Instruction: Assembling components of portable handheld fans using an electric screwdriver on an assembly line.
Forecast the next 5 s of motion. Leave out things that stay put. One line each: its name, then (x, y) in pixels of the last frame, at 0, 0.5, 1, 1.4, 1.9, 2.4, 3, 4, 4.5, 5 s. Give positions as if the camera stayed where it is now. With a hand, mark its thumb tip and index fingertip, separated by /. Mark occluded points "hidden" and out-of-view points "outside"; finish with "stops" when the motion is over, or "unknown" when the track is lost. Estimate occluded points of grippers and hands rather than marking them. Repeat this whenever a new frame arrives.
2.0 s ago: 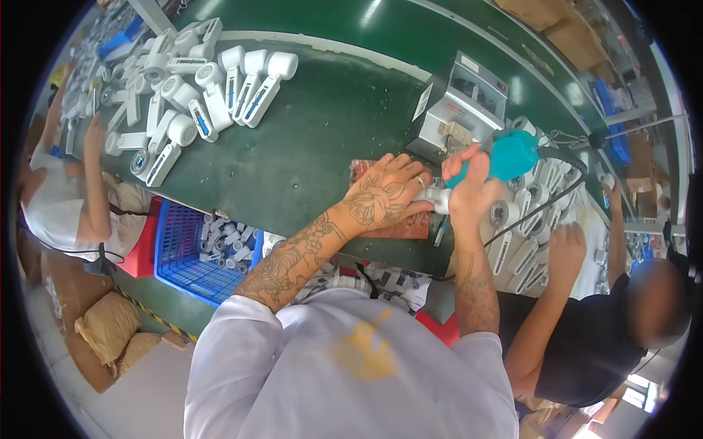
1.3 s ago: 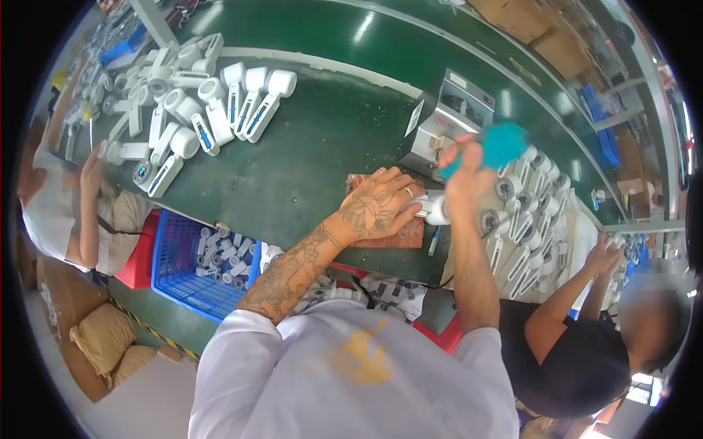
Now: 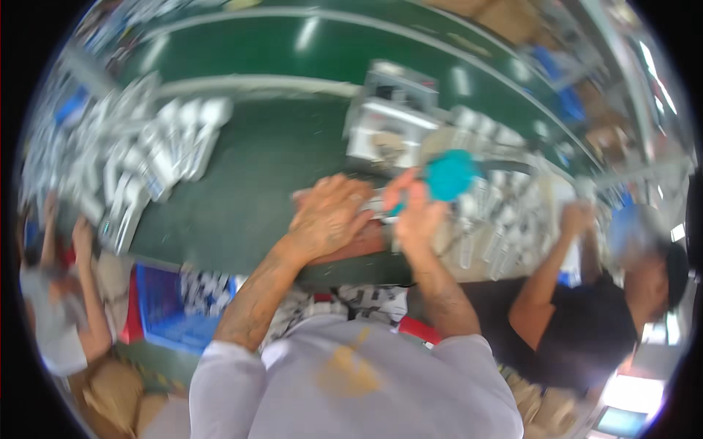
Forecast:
teal electric screwdriver: (442, 180) (477, 250) (458, 263) (482, 290) (487, 279) (477, 208) (461, 140) (451, 153) (435, 162) (449, 133)
white handheld fan: (373, 203) (339, 222) (93, 132) hidden hidden hidden hidden hidden hidden hidden
white handheld fan: (458, 226) (458, 226) (458, 226) (464, 221) (437, 216) (382, 223) (376, 213) (371, 207) stops
left hand: (369, 214)/(369, 194) (330, 238)/(327, 219) (99, 134)/(92, 132) (466, 232)/(448, 215) (429, 223)/(430, 208) (378, 234)/(374, 217) (374, 216)/(370, 199) (374, 220)/(369, 191) stops
right hand: (412, 182)/(398, 185) (474, 240)/(440, 227) (449, 274)/(427, 244) (472, 298)/(454, 266) (474, 286)/(463, 261) (477, 212)/(439, 183) (451, 133)/(427, 127) (429, 143)/(410, 138) (417, 158)/(400, 158) (426, 124)/(412, 120)

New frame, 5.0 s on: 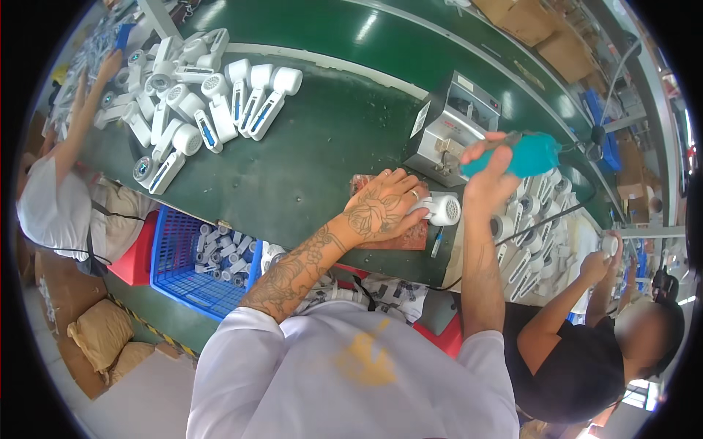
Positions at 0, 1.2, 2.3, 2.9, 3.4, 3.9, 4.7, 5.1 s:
teal electric screwdriver: (516, 157) (507, 202) (500, 274) (495, 303) (501, 299) (534, 241) (514, 176) (499, 180)
white handheld fan: (424, 206) (438, 206) (105, 102) hidden hidden hidden hidden hidden
white handheld fan: hidden hidden hidden (498, 185) (494, 191) (429, 213) (426, 207) (423, 208)
left hand: (423, 214)/(422, 192) (428, 213)/(431, 194) (148, 87)/(130, 84) (487, 212)/(490, 195) (488, 200)/(489, 186) (424, 220)/(426, 206) (420, 216)/(427, 190) (420, 218)/(425, 192)
right hand: (500, 144)/(485, 137) (484, 195)/(466, 193) (500, 288)/(473, 257) (475, 307)/(479, 281) (483, 304)/(484, 279) (539, 243)/(507, 216) (506, 164)/(481, 154) (479, 172)/(465, 167)

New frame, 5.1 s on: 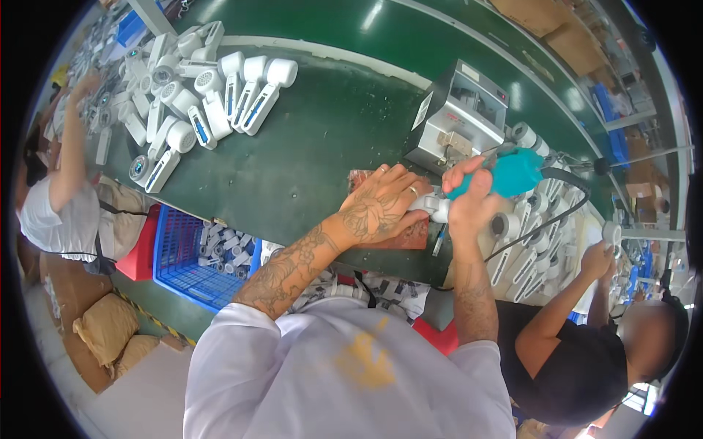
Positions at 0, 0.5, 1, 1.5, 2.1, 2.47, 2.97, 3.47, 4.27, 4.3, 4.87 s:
teal electric screwdriver: (503, 177) (524, 148) (523, 178) (503, 197) (515, 280) (500, 295) (501, 318) (537, 267) (517, 166) (515, 168) (499, 164)
white handheld fan: (423, 204) (423, 203) (426, 203) (427, 204) (323, 159) (199, 79) hidden hidden hidden hidden hidden
white handheld fan: hidden hidden hidden hidden hidden (513, 182) (500, 163) (442, 222) (424, 202) stops
left hand: (419, 215)/(425, 188) (420, 211)/(427, 187) (420, 208)/(427, 188) (421, 211)/(429, 189) (323, 174)/(311, 153) (229, 77)/(214, 65) (502, 183)/(496, 171) (425, 220)/(428, 205) (420, 211)/(425, 184) stops
right hand: (481, 168)/(466, 163) (512, 136)/(493, 127) (508, 166)/(485, 153) (490, 192)/(469, 185) (523, 292)/(494, 254) (491, 312)/(466, 274) (491, 335)/(470, 295) (537, 274)/(504, 241) (501, 149)/(480, 141) (501, 154)/(480, 143) (482, 157)/(462, 160)

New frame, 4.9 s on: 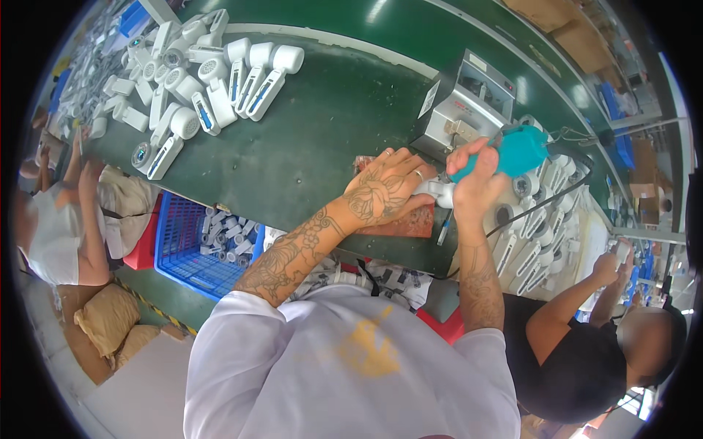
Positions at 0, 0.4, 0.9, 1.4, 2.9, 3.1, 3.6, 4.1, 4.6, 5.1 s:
teal electric screwdriver: (506, 155) (524, 130) (520, 175) (508, 179) (510, 316) (513, 291) (544, 221) (526, 130) (521, 166) (507, 168)
white handheld fan: (505, 234) (505, 234) (505, 234) (505, 234) (504, 229) (465, 214) (435, 189) (432, 197) stops
left hand: (427, 201)/(432, 173) (425, 195)/(430, 173) (424, 194)/(432, 172) (426, 194)/(433, 172) (496, 238)/(492, 225) (452, 224)/(454, 206) (423, 192)/(428, 174) (427, 207)/(432, 183) stops
right hand: (490, 147)/(470, 149) (510, 116)/(495, 115) (511, 164)/(485, 148) (490, 172)/(472, 169) (496, 323)/(489, 288) (504, 296)/(494, 265) (544, 220)/(514, 180) (514, 116)/(494, 112) (511, 156)/(488, 144) (492, 161)/(472, 160)

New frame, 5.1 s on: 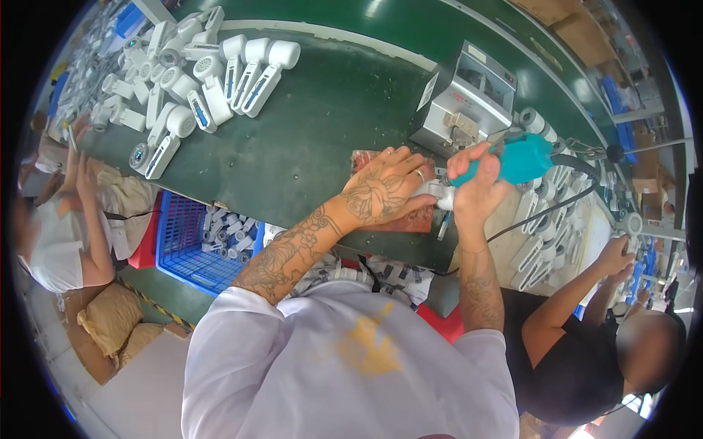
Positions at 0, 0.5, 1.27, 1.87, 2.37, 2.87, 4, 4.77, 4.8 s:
teal electric screwdriver: (509, 162) (526, 126) (514, 184) (530, 215) (522, 279) (521, 307) (520, 231) (501, 217) (506, 220)
white handheld fan: (429, 191) (427, 195) (428, 194) (421, 219) (137, 71) hidden hidden hidden hidden
white handheld fan: hidden hidden hidden (506, 170) (506, 170) (492, 153) (434, 201) stops
left hand: (427, 202)/(428, 173) (425, 195)/(425, 172) (426, 194)/(428, 174) (418, 217)/(420, 194) (151, 74)/(139, 69) (503, 179)/(501, 167) (423, 218)/(428, 199) stops
right hand: (493, 155)/(473, 153) (513, 111)/(496, 108) (500, 175)/(481, 161) (532, 212)/(504, 185) (515, 285)/(494, 247) (505, 313)/(490, 273) (518, 242)/(490, 188) (489, 223)/(474, 171) (500, 228)/(480, 171)

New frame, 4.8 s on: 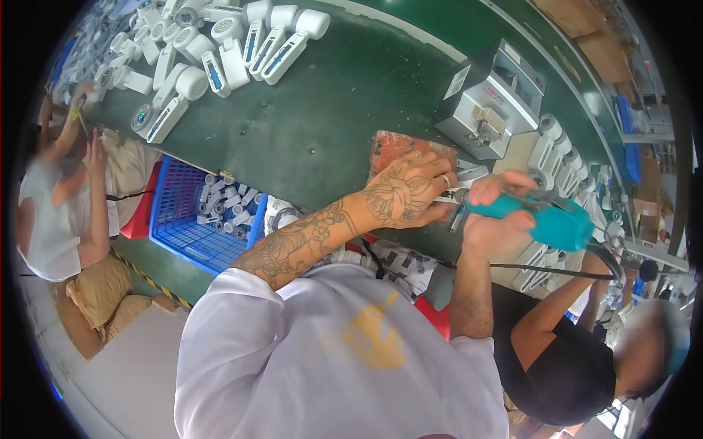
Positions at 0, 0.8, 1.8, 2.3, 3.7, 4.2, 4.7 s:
teal electric screwdriver: (536, 217) (548, 216) (521, 168) stops
white handheld fan: (453, 192) (453, 191) (425, 193) (424, 194) (425, 196) (425, 195) (412, 198)
white fan handle cover: hidden hidden (431, 226) (455, 232) (470, 234) (434, 223) (427, 230)
left hand: (443, 209)/(449, 185) (443, 207)/(448, 185) (410, 192)/(437, 196) (411, 191)/(440, 194) (424, 193)/(446, 195) (412, 188)/(441, 192) (423, 211)/(437, 194)
right hand: (529, 225)/(507, 167) (554, 232)/(521, 169) (415, 228)/(446, 195) (430, 228)/(468, 195) (446, 241)/(473, 211) (421, 222)/(445, 197) (416, 250)/(454, 220)

